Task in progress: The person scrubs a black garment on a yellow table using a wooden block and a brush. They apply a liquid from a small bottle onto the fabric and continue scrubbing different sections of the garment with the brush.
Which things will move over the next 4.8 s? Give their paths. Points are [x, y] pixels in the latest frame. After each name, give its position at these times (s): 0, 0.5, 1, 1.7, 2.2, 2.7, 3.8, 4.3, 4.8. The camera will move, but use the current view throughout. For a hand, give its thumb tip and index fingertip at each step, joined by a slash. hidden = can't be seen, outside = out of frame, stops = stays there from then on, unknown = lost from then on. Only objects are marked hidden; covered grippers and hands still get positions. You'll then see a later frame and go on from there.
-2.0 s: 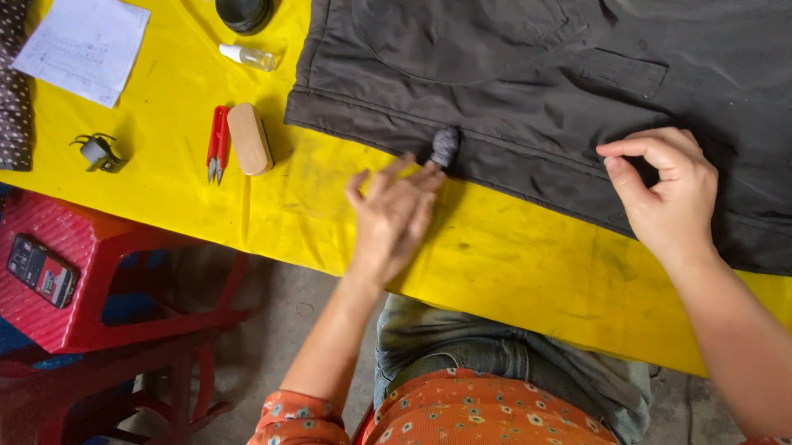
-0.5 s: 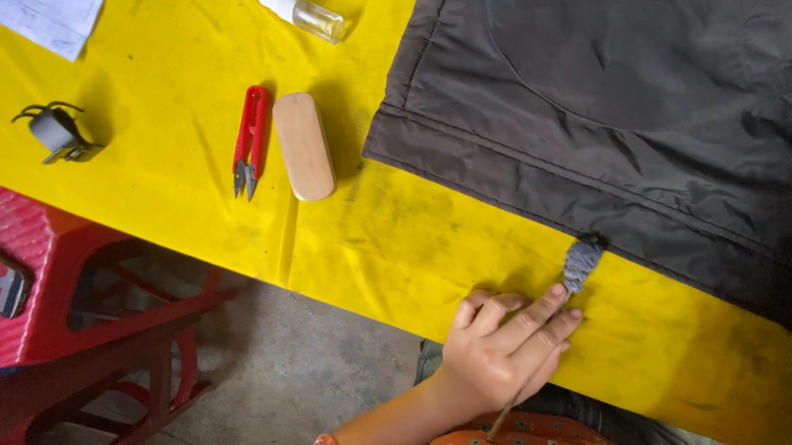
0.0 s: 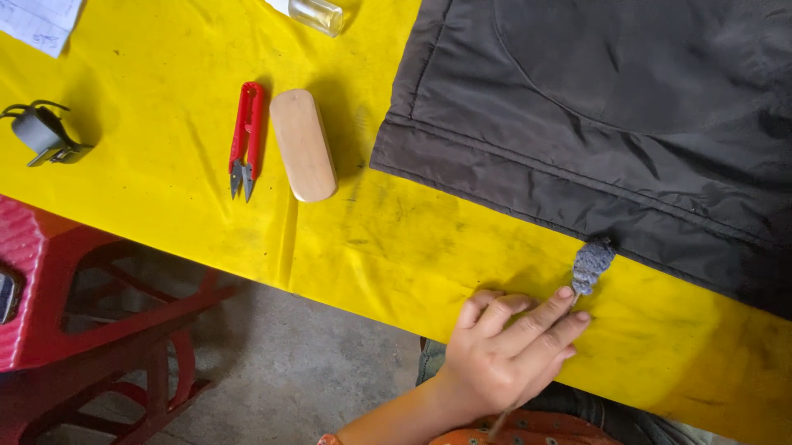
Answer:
thin stick with gray cloth-wrapped tip: [556, 328] [413, 242] [420, 234] [431, 251] [417, 270] [418, 288] [208, 156] stops
wooden block brush with black bristles: [303, 145] [303, 145] [303, 145] [303, 145] [303, 145] [303, 145] [305, 164] [441, 233] [485, 251]
left hand: [573, 337]/[584, 319] [429, 230]/[431, 192] [431, 210]/[450, 188] [443, 249]/[454, 226] [417, 274]/[433, 245] [426, 284]/[435, 261] [289, 159]/[235, 122] [484, 255]/[489, 207] [539, 279]/[539, 226]

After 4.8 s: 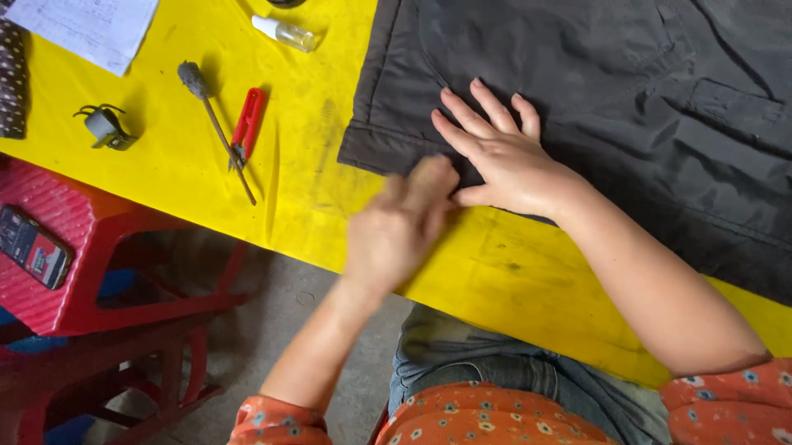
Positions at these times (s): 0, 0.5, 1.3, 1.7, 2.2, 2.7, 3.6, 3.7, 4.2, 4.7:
wooden block brush with black bristles: [423, 198] [320, 158] [338, 84] [314, 30] [363, 120] outside [436, 76] [434, 34] [427, 69] [394, 17]
left hand: [451, 204]/[444, 159] [337, 150]/[322, 116] [362, 69]/[344, 36] [327, 22]/outside [382, 108]/[375, 87] outside [459, 56]/[435, 28] [456, 14]/outside [450, 46]/[439, 29] [417, 11]/outside
right hand: [455, 204]/[435, 116] [453, 209]/[439, 113] [454, 213]/[469, 82] [455, 211]/[428, 133] [440, 215]/[411, 174] stops

